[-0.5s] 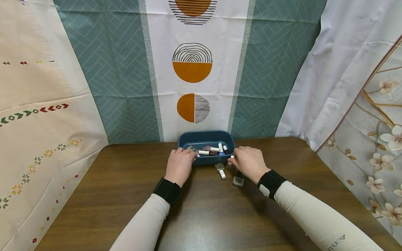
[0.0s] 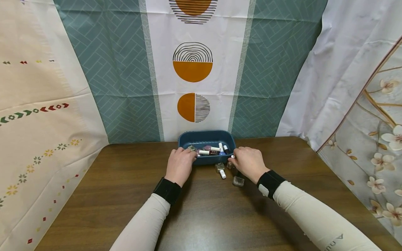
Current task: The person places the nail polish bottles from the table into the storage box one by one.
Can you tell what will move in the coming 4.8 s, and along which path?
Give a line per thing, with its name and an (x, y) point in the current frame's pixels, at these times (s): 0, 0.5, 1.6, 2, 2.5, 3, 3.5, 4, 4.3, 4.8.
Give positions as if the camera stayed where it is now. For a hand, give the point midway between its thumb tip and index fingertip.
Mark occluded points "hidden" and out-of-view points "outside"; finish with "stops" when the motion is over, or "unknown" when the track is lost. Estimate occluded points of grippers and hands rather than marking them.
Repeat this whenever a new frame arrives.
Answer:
rose-brown nail polish bottle with white cap: (231, 165) (231, 165) (232, 165) (230, 158) (223, 147) (218, 146) (212, 146) (209, 146) stops
right hand: (232, 162) (231, 162) (233, 161) (231, 156) (224, 145) (218, 142) (214, 143) (213, 144) (212, 145) (213, 148)

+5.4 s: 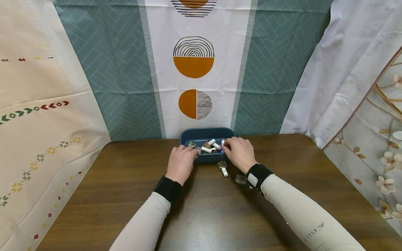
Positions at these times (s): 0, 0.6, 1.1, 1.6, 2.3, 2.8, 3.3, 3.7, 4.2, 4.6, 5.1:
right hand: (222, 148) (228, 149) (245, 157) (251, 164) (252, 169) stops

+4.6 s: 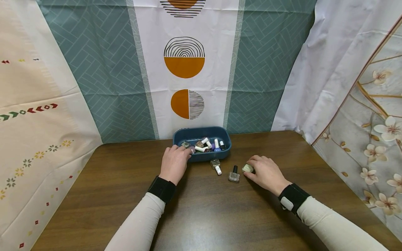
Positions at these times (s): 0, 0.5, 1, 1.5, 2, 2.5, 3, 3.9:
pale green nail polish bottle: (248, 168) (247, 166) (242, 161) (234, 157) (223, 148) (215, 144) (209, 144) (205, 146)
right hand: (245, 169) (243, 167) (238, 162) (231, 157) (219, 149) (211, 146) (206, 145) (204, 149)

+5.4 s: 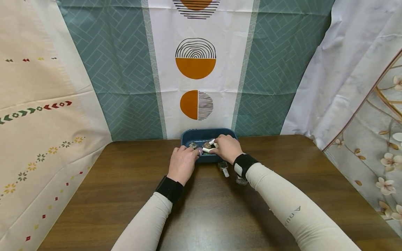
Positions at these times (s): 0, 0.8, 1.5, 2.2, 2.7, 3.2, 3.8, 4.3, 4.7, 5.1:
right hand: (211, 149) (219, 144) (227, 154) (235, 165) (237, 175) stops

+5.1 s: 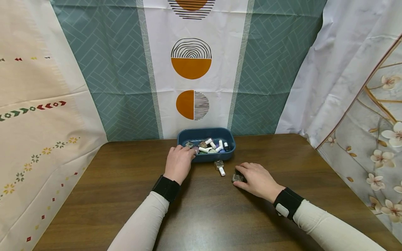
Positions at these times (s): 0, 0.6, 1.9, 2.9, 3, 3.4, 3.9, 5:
grey glitter nail polish bottle with black cap: (238, 177) (238, 175) (228, 153) (211, 143) (210, 143) (209, 143) (208, 144) (204, 146)
right hand: (234, 176) (234, 174) (225, 152) (209, 143) (209, 143) (208, 143) (206, 146) (205, 145)

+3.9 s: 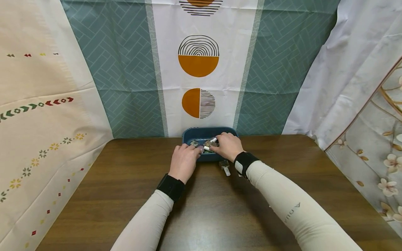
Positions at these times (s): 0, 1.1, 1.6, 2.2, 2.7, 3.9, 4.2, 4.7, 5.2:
right hand: (212, 145) (211, 145) (210, 144) (216, 144) (224, 152) (224, 169) (221, 172) stops

